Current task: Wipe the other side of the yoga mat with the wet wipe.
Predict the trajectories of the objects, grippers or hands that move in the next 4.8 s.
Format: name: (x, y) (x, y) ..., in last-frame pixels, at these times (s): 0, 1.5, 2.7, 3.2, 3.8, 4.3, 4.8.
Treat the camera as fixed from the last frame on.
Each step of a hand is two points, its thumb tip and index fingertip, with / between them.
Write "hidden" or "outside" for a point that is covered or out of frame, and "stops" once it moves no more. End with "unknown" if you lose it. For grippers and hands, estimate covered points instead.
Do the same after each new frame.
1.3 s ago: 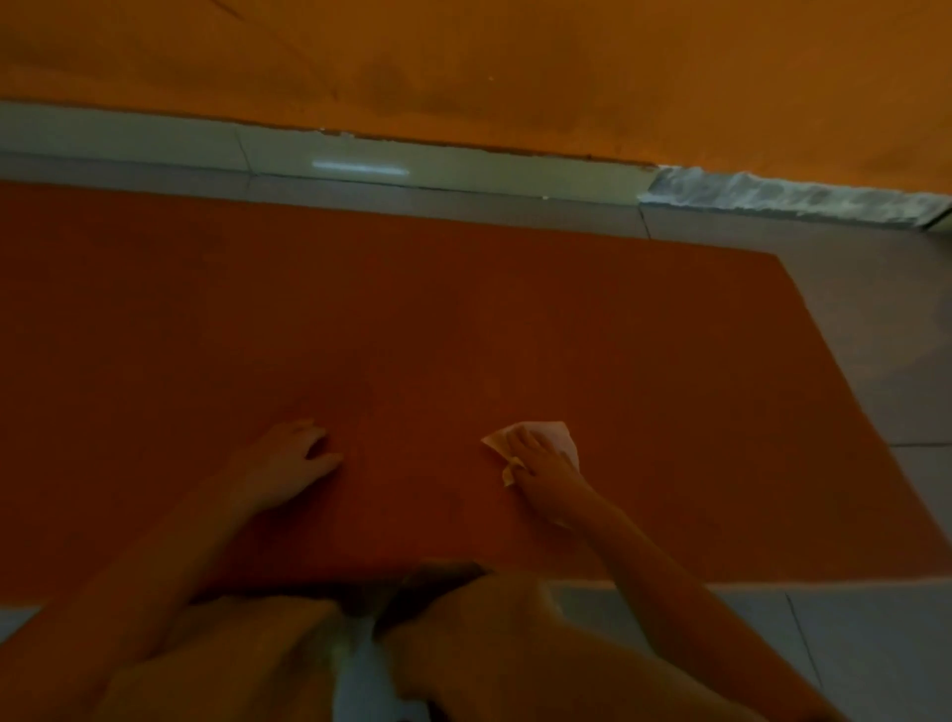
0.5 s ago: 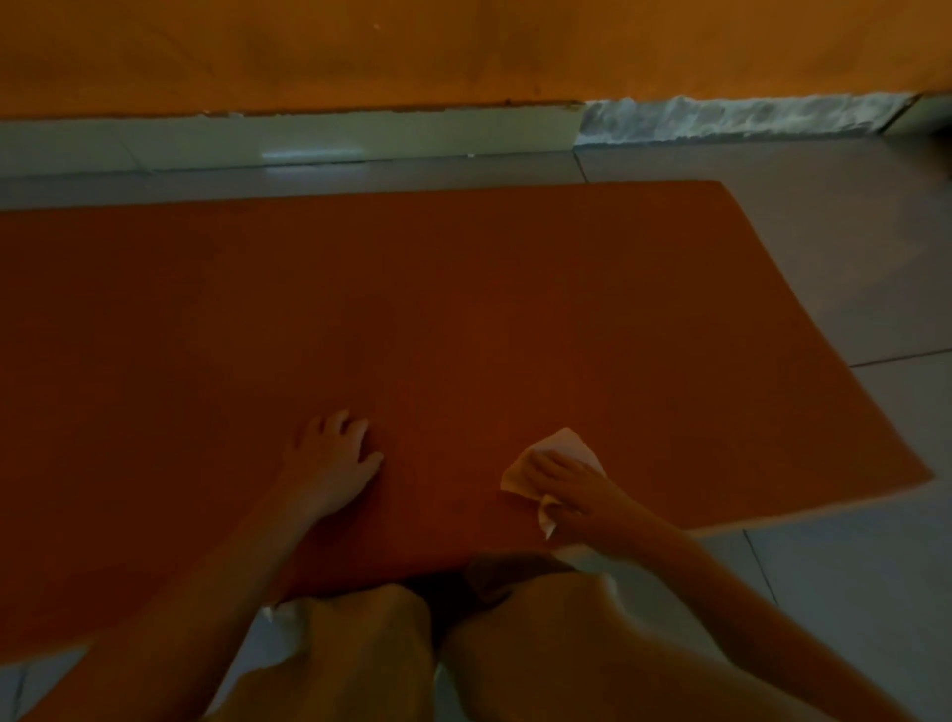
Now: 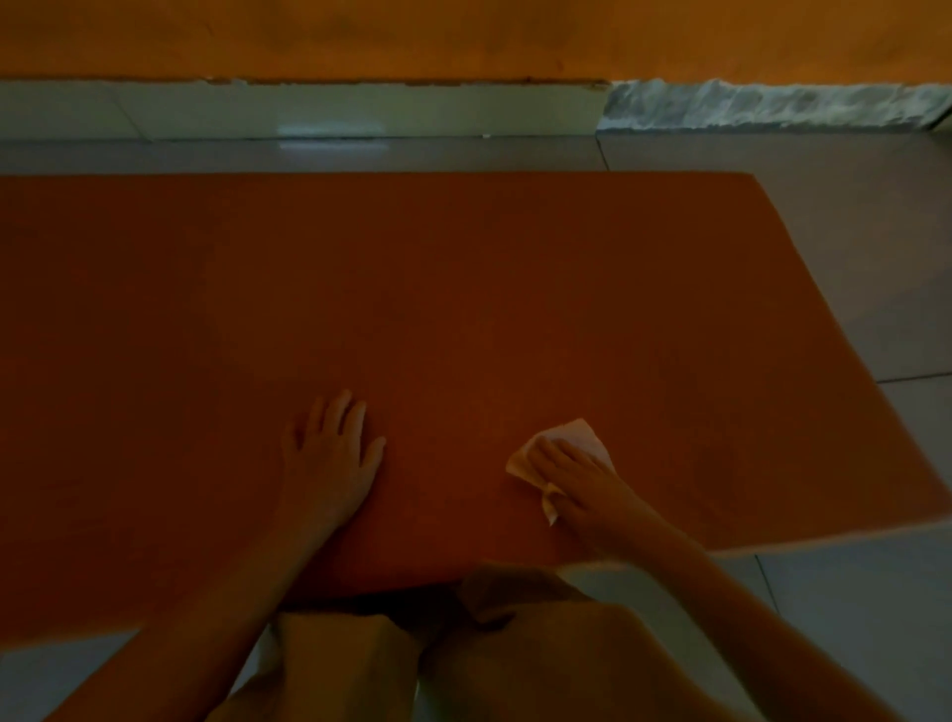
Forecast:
white wet wipe: (559, 459) (508, 310) (432, 206) (491, 204) (504, 281) (531, 334) (593, 414)
left hand: (382, 431)/(364, 399) (405, 387)/(394, 356) (410, 325)/(383, 271) (410, 326)/(383, 273) (408, 331)/(386, 289) (442, 403)/(424, 357) (449, 441)/(432, 400)
right hand: (540, 483)/(536, 435) (498, 333)/(488, 303) (424, 228)/(415, 198) (478, 222)/(475, 195) (494, 311)/(484, 282) (513, 358)/(505, 326) (581, 445)/(578, 448)

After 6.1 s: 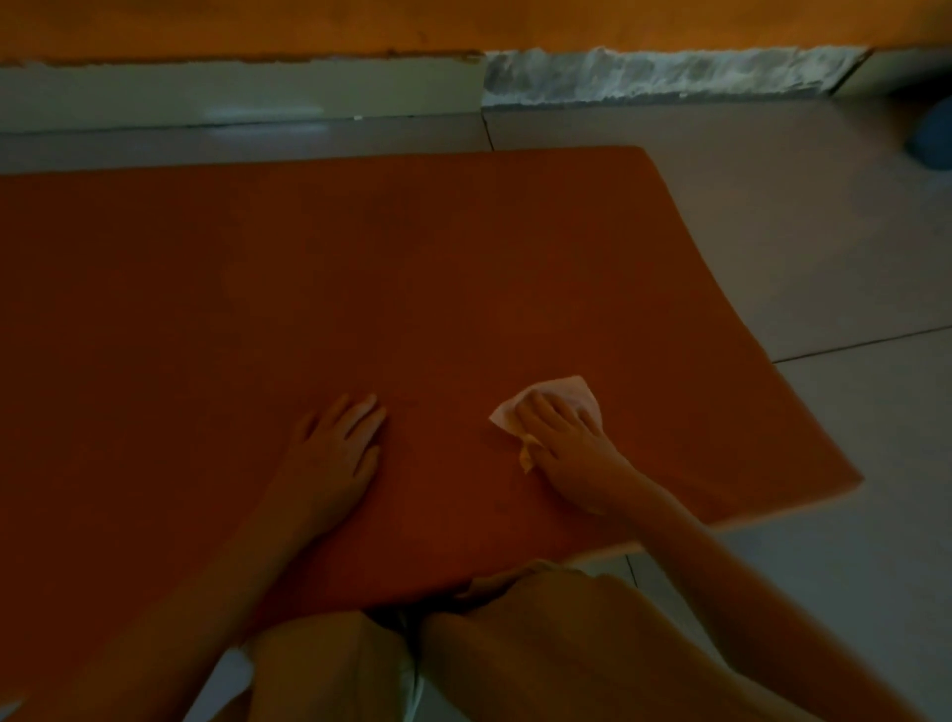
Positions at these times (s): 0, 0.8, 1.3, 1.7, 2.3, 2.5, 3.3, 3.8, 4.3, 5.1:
white wet wipe: (549, 411) (543, 353) (528, 300) (489, 282) (490, 192) (456, 168) (534, 258) (555, 314) (594, 376) (667, 426)
left hand: (380, 442)/(384, 397) (391, 421)/(389, 385) (409, 381)/(400, 357) (407, 341)/(379, 272) (403, 383)/(379, 292) (404, 387)/(377, 304) (411, 342)/(375, 266) (423, 357)/(402, 307) (423, 405)/(415, 360) (447, 441)/(430, 398)
right hand: (526, 440)/(519, 397) (526, 372)/(519, 339) (510, 319)/(504, 289) (477, 311)/(465, 284) (475, 212)/(472, 180) (439, 195)/(437, 156) (528, 289)/(519, 261) (551, 348)/(533, 303) (591, 390)/(564, 390) (654, 450)/(636, 424)

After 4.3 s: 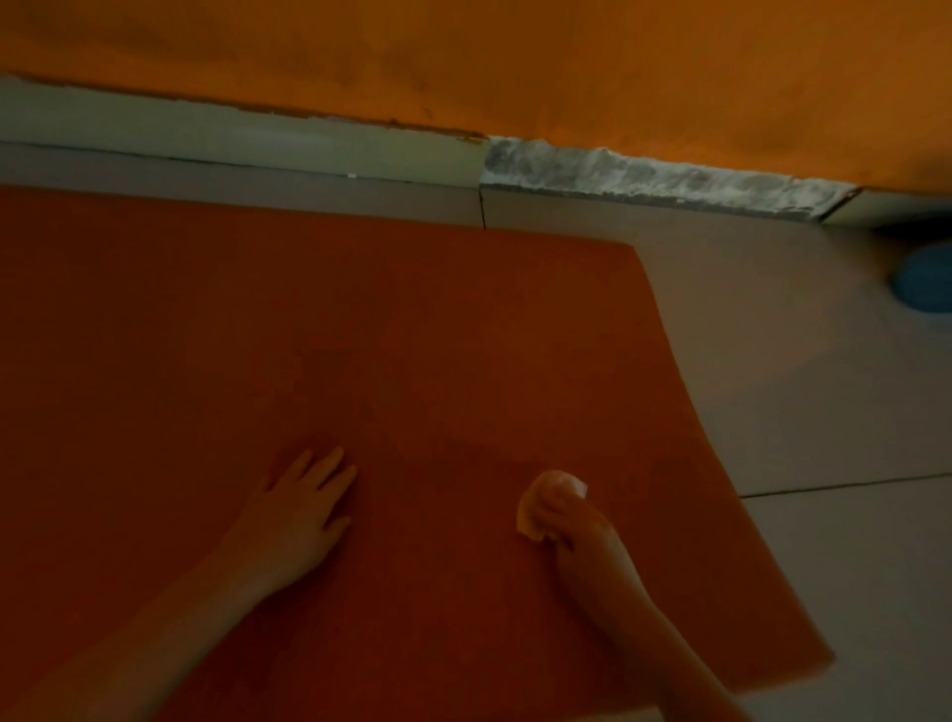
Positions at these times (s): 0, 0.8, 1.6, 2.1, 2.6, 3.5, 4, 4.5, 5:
white wet wipe: (549, 503) (619, 582) (688, 630) (737, 614) (747, 590) (661, 481) (662, 470) (651, 426) (636, 366)
left hand: (354, 511)/(357, 453) (371, 564)/(365, 501) (441, 541)/(416, 479) (493, 571)/(475, 508) (504, 555)/(480, 494) (527, 507)/(496, 450) (512, 506)/(497, 449) (527, 470)/(506, 408) (534, 405)/(505, 362)
right hand: (542, 520)/(514, 512) (599, 619)/(587, 566) (687, 691)/(659, 600) (729, 663)/(712, 584) (721, 605)/(727, 558) (649, 518)/(637, 466) (662, 508)/(629, 458) (628, 450)/(625, 407) (604, 388)/(617, 352)

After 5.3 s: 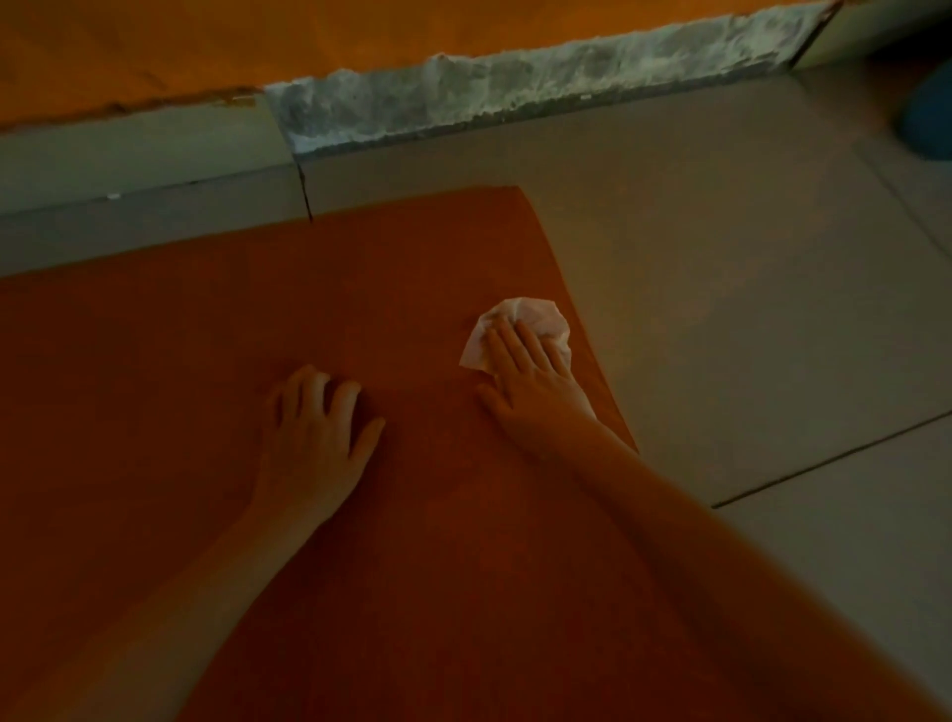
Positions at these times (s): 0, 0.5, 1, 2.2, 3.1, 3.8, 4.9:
white wet wipe: (518, 335) (495, 248) (505, 195) (558, 294) (585, 366) (617, 434) (719, 668)
left hand: (380, 415)/(349, 395) (384, 355)/(372, 321) (377, 354)/(370, 322) (376, 352)/(369, 320) (383, 365)/(366, 329) (424, 419)/(397, 372) outside/(383, 633)
right hand: (479, 378)/(492, 319) (463, 278)/(472, 232) (484, 219)/(493, 185) (568, 309)/(558, 270) (601, 388)/(593, 345) (630, 459)/(622, 412) (747, 695)/(707, 632)

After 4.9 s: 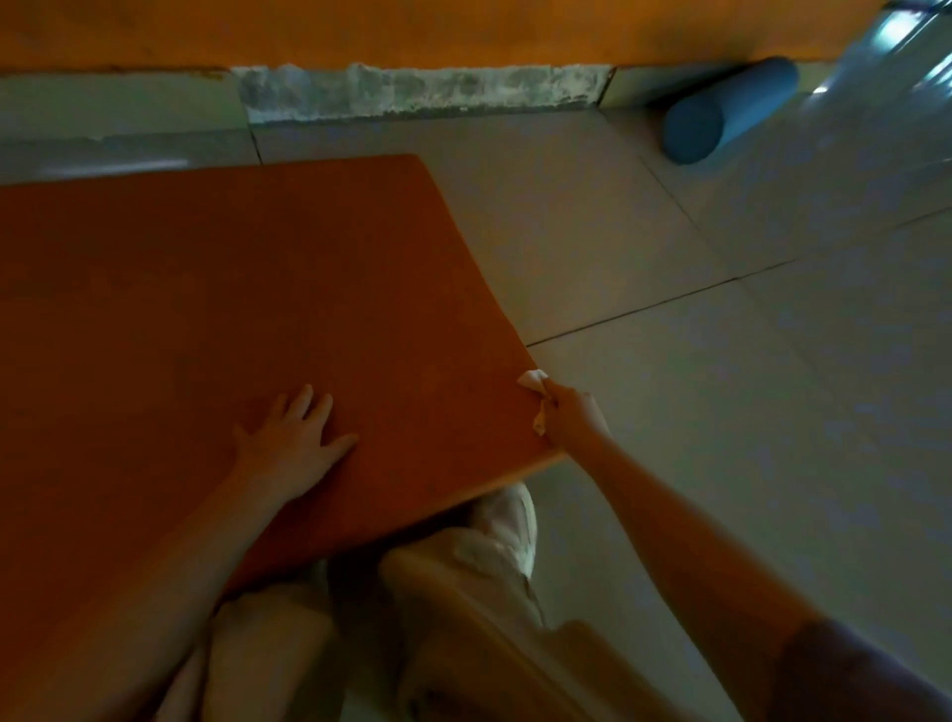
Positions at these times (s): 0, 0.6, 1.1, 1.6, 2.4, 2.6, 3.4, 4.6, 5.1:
white wet wipe: (537, 392) (548, 425) (561, 447) (532, 479) (539, 475) (525, 472) (400, 531) (334, 550) (251, 594)
left hand: (359, 433)/(328, 390) (359, 447)/(332, 394) (347, 455)/(327, 400) (326, 490)/(310, 430) (322, 499)/(308, 438) (322, 501)/(308, 439) (321, 501)/(307, 439) (78, 607)/(54, 551) (19, 640)/outside
right hand: (549, 395)/(532, 378) (561, 431)/(545, 410) (569, 472)/(566, 440) (515, 500)/(504, 498) (543, 486)/(529, 486) (536, 489)/(524, 490) (386, 559)/(383, 531) (374, 592)/(312, 579) (294, 652)/(269, 646)

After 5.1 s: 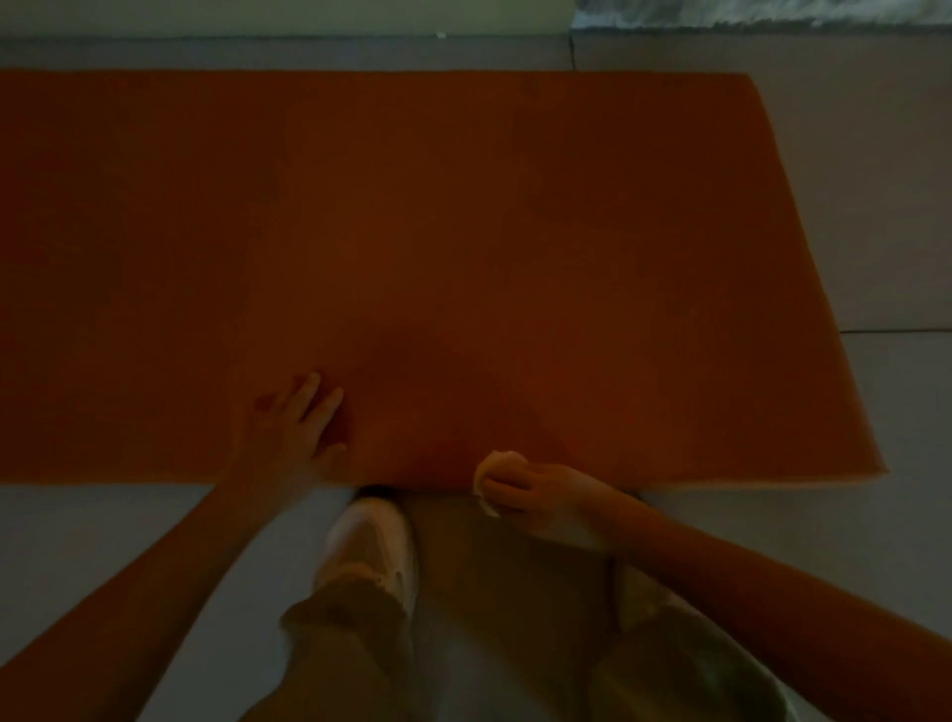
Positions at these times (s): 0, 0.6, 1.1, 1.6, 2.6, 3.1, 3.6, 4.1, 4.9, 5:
white wet wipe: (497, 476) (393, 468) (414, 468) (389, 476) (216, 474) (201, 491) (188, 495) (128, 493) outside outside
left hand: (348, 437)/(333, 381) (330, 442)/(316, 385) (261, 448)/(241, 389) (246, 451)/(238, 386) (80, 451)/(68, 396) (40, 472)/(42, 414) (24, 481)/(27, 421) outside outside outside
right hand: (523, 542)/(505, 527) (403, 512)/(382, 498) (467, 530)/(401, 499) (384, 500)/(375, 482) (193, 544)/(193, 477) (254, 539)/(216, 518) (239, 543)/(192, 514) (167, 539)/(122, 508) outside outside

